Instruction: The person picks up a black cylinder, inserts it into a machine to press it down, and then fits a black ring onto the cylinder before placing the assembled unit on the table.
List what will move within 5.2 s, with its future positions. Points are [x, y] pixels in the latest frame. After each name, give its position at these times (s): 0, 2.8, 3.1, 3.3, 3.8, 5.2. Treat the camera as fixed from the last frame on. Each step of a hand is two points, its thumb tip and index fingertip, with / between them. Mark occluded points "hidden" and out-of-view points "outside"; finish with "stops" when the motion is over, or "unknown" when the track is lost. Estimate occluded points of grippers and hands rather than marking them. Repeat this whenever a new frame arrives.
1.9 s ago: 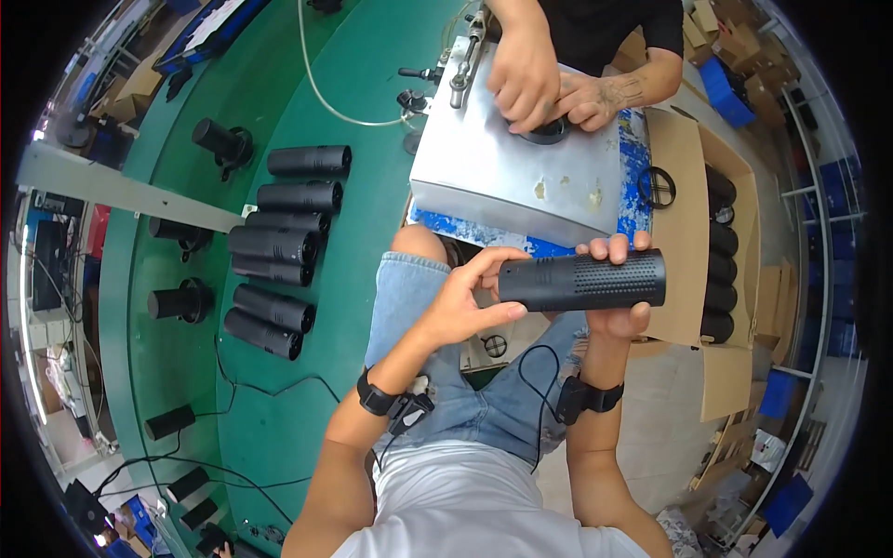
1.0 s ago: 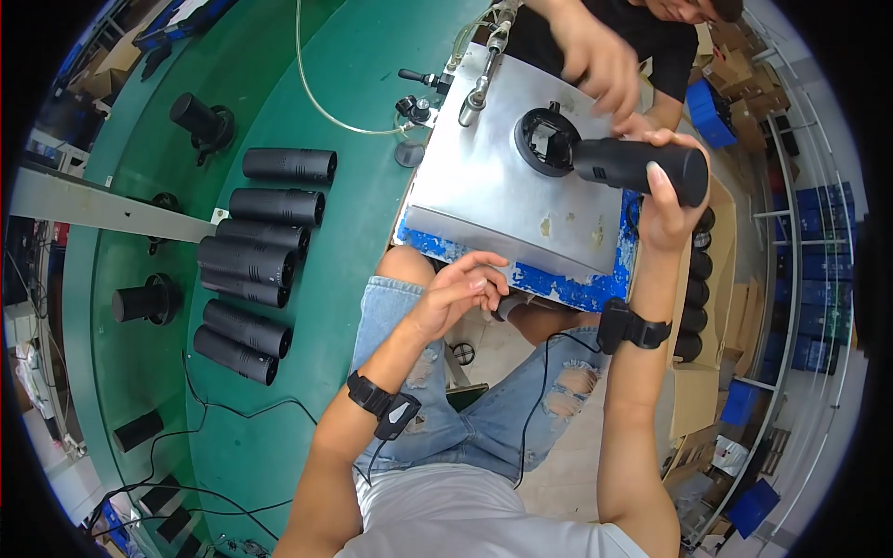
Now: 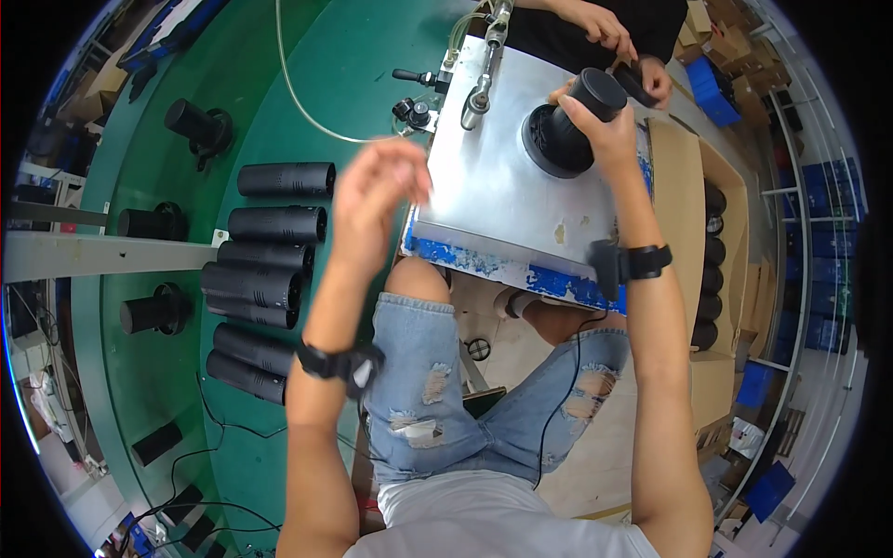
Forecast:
black perforated cylinder: [580, 116] [147, 329] stops
black perforated cylinder: [158, 442] [151, 409] [144, 416] [139, 442] [458, 422] [603, 119]
left hand: [407, 169]/[420, 157] [142, 410]/[121, 422] [134, 413]/[118, 425] [127, 451]/[107, 463] [452, 442]/[431, 369] [513, 282]/[521, 281]

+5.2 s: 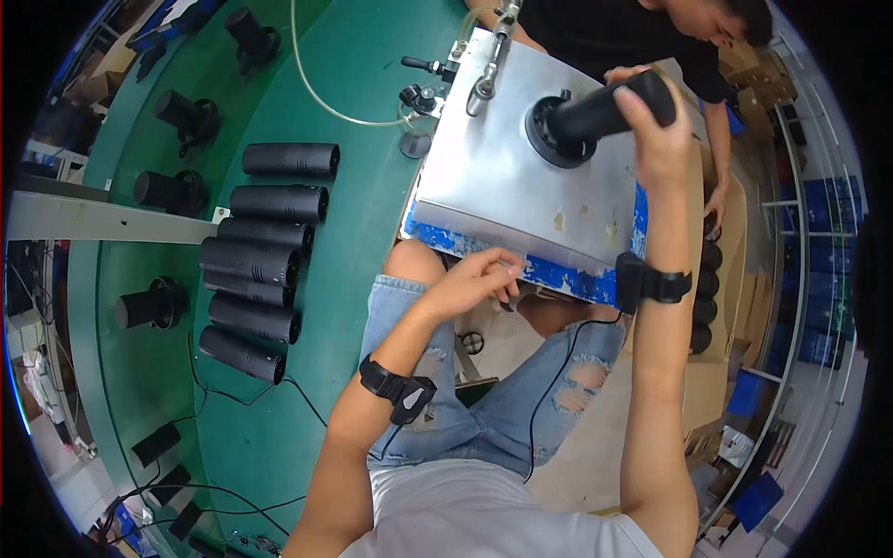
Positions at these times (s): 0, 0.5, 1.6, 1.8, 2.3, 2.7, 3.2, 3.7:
black perforated cylinder: [610, 112] [584, 114] [580, 111] [587, 113] [299, 232] [142, 354] [138, 331] [138, 331]
black perforated cylinder: [156, 444] [156, 444] [156, 444] [156, 444] [156, 444] [156, 444] [156, 444] [153, 362]
black plastic ring: [560, 131] [560, 131] [560, 131] [560, 131] [298, 239] [190, 311] [176, 268] [176, 268]
left hand: [514, 267]/[522, 268] [514, 268]/[518, 265] [426, 47]/[402, 52] [432, 55]/[408, 65] [459, 229]/[412, 121] [165, 329]/[147, 323] [117, 315]/[106, 329] [139, 390]/[119, 389]
right hand: [621, 96]/[629, 76] [575, 99]/[594, 95] [563, 106]/[567, 89] [570, 110]/[573, 96] unknown

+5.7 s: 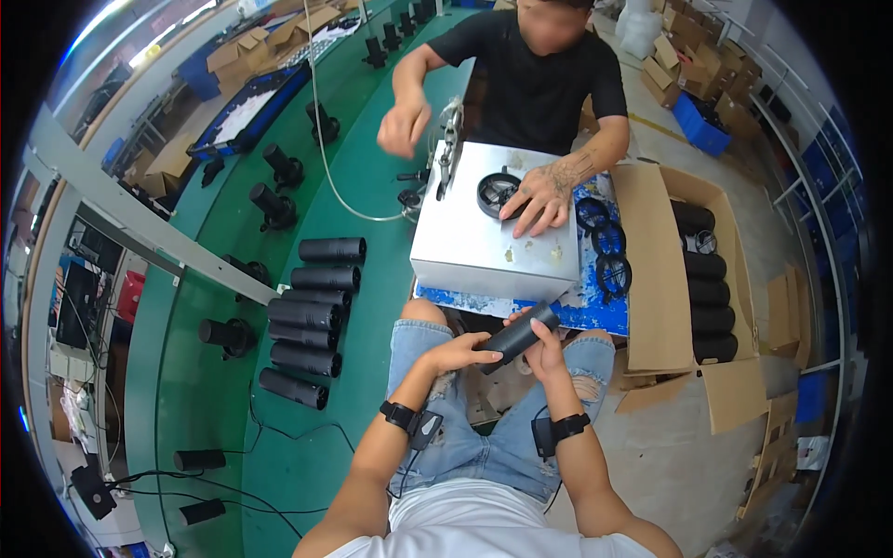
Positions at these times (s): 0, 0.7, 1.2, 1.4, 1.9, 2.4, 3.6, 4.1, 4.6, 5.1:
black perforated cylinder: [516, 336] [529, 328] [556, 295] [564, 237] [516, 178] [514, 178] [587, 60] [252, 354] [218, 335] [222, 315]
black perforated cylinder: [199, 459] [199, 459] [199, 459] [199, 459] [199, 459] [199, 459] [199, 459] [199, 459] [199, 459] [201, 410]
black plastic ring: [500, 194] [500, 194] [500, 194] [500, 194] [500, 194] [500, 194] [542, 75] [291, 358] [237, 340] [240, 319]
left hand: [500, 357]/[496, 356] [497, 355]/[496, 318] [514, 324]/[504, 274] [499, 301]/[494, 269] [520, 339]/[525, 329] [483, 310]/[497, 299] [387, 166]/[376, 151] [262, 352]/[243, 344] [207, 323]/[195, 338] [201, 398]/[184, 392]
right hand: [535, 323]/[527, 311] [556, 332]/[556, 305] [594, 315]/[591, 260] [586, 238]/[593, 202] [489, 173]/[511, 161] [494, 180]/[508, 163] [564, 36]/[588, 25] [446, 384]/[438, 344] [469, 370]/[470, 352] [468, 367]/[468, 349]

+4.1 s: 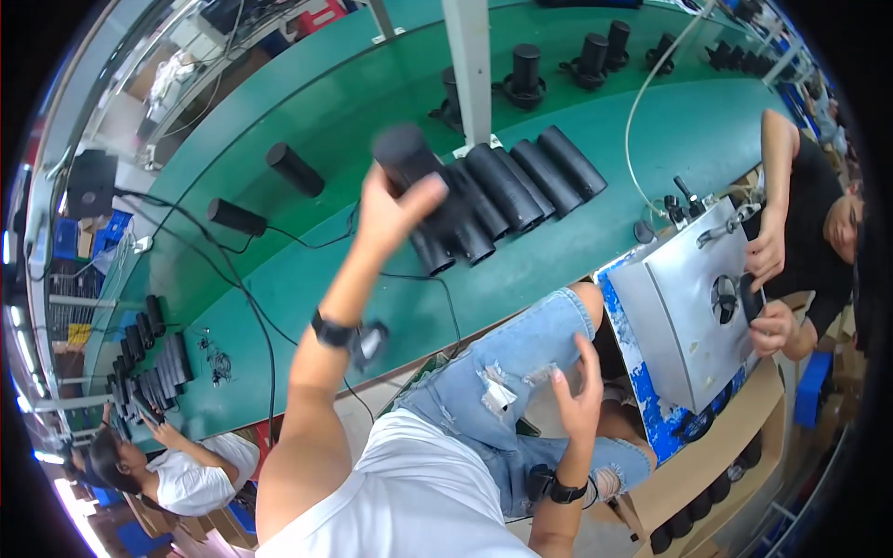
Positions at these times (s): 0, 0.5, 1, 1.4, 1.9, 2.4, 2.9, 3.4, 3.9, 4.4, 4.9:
black perforated cylinder: [416, 170] [381, 115] [402, 103] stops
black perforated cylinder: [294, 169] [294, 169] [306, 169] [476, 286] [682, 385] [665, 413] [634, 391] [636, 397] [651, 397] [748, 303] [741, 296]
black plastic ring: [445, 208] [392, 135] [414, 118] stops
left hand: [444, 186]/[423, 156] [385, 98]/[356, 99] [308, 155]/[296, 135] [484, 240]/[524, 193] [617, 412]/[648, 352] [611, 399]/[646, 358] [595, 383]/[611, 359] [586, 384]/[618, 353] [605, 374]/[626, 356] [607, 350]/[619, 353] [608, 354]/[620, 357]
right hand: [554, 376]/[581, 339] [558, 367]/[572, 354] [560, 364]/[573, 349] [603, 362]/[609, 345] [690, 399]/[687, 352] [681, 456]/[700, 405] [644, 416]/[656, 383] [641, 427]/[659, 391] [648, 428]/[682, 392] [741, 298]/[752, 294] [736, 279]/[756, 301]

